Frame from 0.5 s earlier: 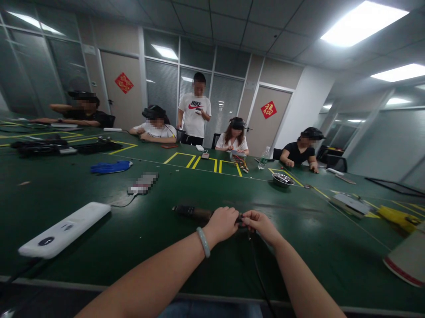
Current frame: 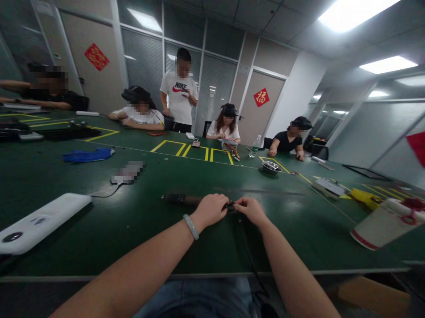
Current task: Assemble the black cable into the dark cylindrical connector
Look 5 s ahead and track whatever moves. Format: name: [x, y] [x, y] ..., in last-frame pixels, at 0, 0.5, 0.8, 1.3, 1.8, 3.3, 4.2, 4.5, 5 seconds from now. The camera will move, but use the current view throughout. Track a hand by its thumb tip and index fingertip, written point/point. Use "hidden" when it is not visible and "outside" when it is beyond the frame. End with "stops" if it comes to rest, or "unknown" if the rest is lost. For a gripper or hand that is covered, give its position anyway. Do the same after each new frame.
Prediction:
dark cylindrical connector tool: [196, 202] [195, 202] [195, 202] [196, 202] [195, 201] [196, 201] [195, 202] [198, 202] [229, 197]
black cable: [246, 247] [248, 249] [248, 248] [250, 249] [250, 249] [249, 246] [246, 246] [245, 246] [262, 238]
left hand: [228, 210]/[228, 206] [229, 209]/[229, 206] [230, 209]/[228, 206] [231, 209]/[227, 206] [230, 208]/[226, 206] [229, 209]/[227, 205] [229, 209]/[227, 205] [225, 230]/[230, 227] [218, 228]/[226, 217]
right hand: [235, 206]/[236, 207] [235, 209]/[234, 209] [235, 210]/[234, 210] [236, 210]/[236, 210] [236, 208]/[236, 210] [233, 207]/[231, 209] [234, 207]/[229, 207] [233, 208]/[230, 207] [259, 202]/[258, 204]

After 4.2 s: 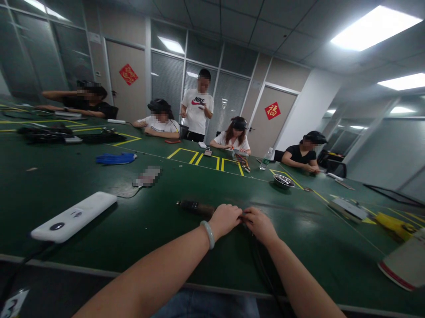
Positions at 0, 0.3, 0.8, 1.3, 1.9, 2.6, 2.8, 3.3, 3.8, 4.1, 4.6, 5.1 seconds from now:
dark cylindrical connector tool: [209, 211] [211, 212] [241, 209] [298, 225] [296, 223] [296, 223] [296, 223] [295, 220] [261, 202] [209, 210] [205, 209] [208, 211]
black cable: [260, 262] [259, 263] [276, 257] [307, 278] [332, 266] [332, 266] [332, 266] [333, 268] [307, 250] [267, 237] [256, 248] [258, 254]
left hand: [242, 222]/[240, 217] [239, 243]/[243, 240] [231, 240]/[238, 229] [232, 228]/[232, 214] stops
right hand: [246, 219]/[241, 219] [245, 220]/[242, 219] [272, 218]/[270, 219] [323, 257]/[323, 263] [216, 220]/[212, 205] [274, 204]/[292, 201] [291, 210]/[313, 215] [297, 223]/[304, 224] [266, 210]/[268, 203] [230, 216]/[225, 207] [237, 221]/[237, 213] [246, 233]/[247, 235]

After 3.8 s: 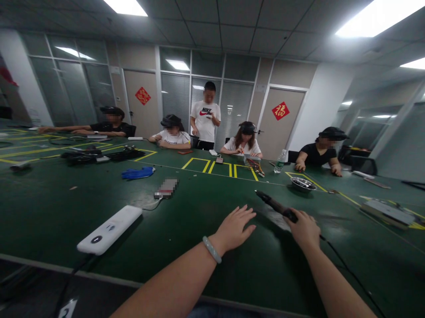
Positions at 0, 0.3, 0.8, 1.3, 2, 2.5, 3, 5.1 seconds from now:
dark cylindrical connector tool: [282, 209] [231, 221] [227, 220] [230, 222] [234, 220] [234, 220] [232, 220] hidden
black cable: [344, 263] [295, 247] [284, 260] [287, 267] [291, 282] [293, 281] [293, 281] hidden
left hand: [255, 227]/[258, 214] [254, 221]/[258, 213] [257, 228]/[260, 215] [260, 235]/[261, 228] [261, 233]/[261, 228] [264, 231]/[262, 229] [263, 231]/[262, 228] [255, 247]/[257, 245]
right hand: [288, 217]/[289, 210] [251, 225]/[245, 215] [259, 230]/[258, 222] [270, 244]/[271, 245] [270, 232]/[268, 231] stops

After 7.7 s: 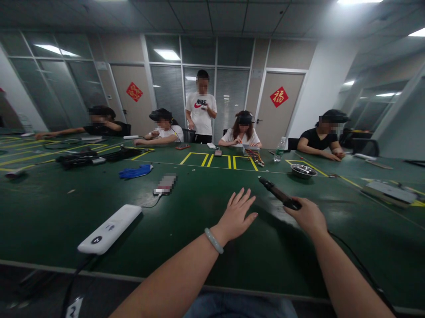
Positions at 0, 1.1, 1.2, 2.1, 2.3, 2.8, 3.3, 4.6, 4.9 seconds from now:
dark cylindrical connector tool: [282, 196] [228, 214] [229, 214] [232, 209] [231, 209] [224, 210] [221, 212] stops
black cable: [356, 257] [288, 244] [289, 262] [295, 262] [297, 263] [293, 265] [295, 273] [286, 269] [285, 270]
left hand: [257, 215]/[258, 198] [260, 226]/[260, 212] [260, 226]/[260, 212] [264, 215]/[261, 210] [264, 216]/[261, 210] [255, 221]/[255, 215] [253, 221]/[252, 217] stops
right hand: [287, 208]/[291, 201] [281, 247]/[284, 237] [271, 245]/[275, 238] [271, 210]/[272, 210] [271, 212]/[270, 212] [264, 217]/[264, 218] [260, 223]/[260, 223] [258, 220]/[254, 220] [258, 221]/[254, 219]

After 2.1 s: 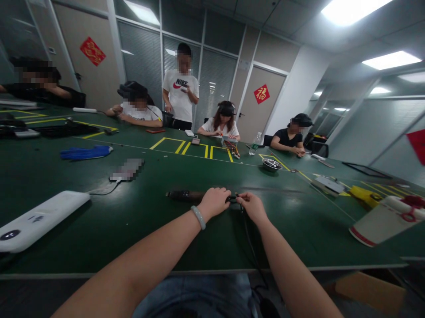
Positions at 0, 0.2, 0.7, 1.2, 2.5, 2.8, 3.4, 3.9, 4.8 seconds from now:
dark cylindrical connector tool: [199, 197] [198, 197] [190, 198] [186, 199] [185, 199] [184, 199] [190, 198] [264, 202] [278, 208]
black cable: [250, 243] [251, 243] [247, 245] [247, 252] [241, 250] [240, 250] [240, 247] [283, 252] [305, 253]
left hand: [231, 203]/[229, 198] [230, 203]/[229, 198] [221, 208]/[222, 202] [219, 208]/[219, 205] [220, 208]/[217, 204] [220, 208]/[217, 204] [200, 190]/[201, 182] [205, 199]/[208, 188] [213, 222]/[219, 200]
right hand: [238, 198]/[239, 198] [237, 200]/[237, 200] [230, 205]/[231, 205] [226, 210]/[226, 210] [224, 207]/[221, 207] [224, 208]/[221, 206] [224, 204]/[223, 204] [291, 222]/[291, 226] [192, 223]/[191, 195]

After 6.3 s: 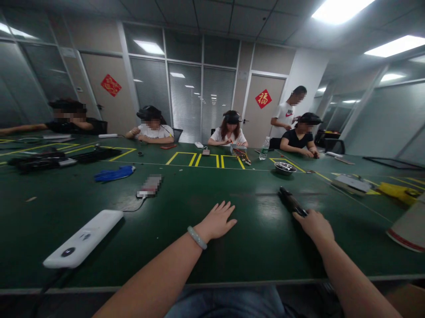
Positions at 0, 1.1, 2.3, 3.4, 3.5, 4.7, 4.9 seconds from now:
dark cylindrical connector tool: [296, 208] [207, 209] [213, 208] [211, 209] [210, 208] [296, 216] [309, 217]
black cable: [332, 274] [272, 238] [269, 258] [270, 257] [269, 257] [306, 264] [311, 265]
right hand: [294, 212]/[305, 216] [245, 209]/[244, 202] [253, 216]/[252, 215] [249, 215]/[248, 215] [249, 215]/[247, 215] unknown

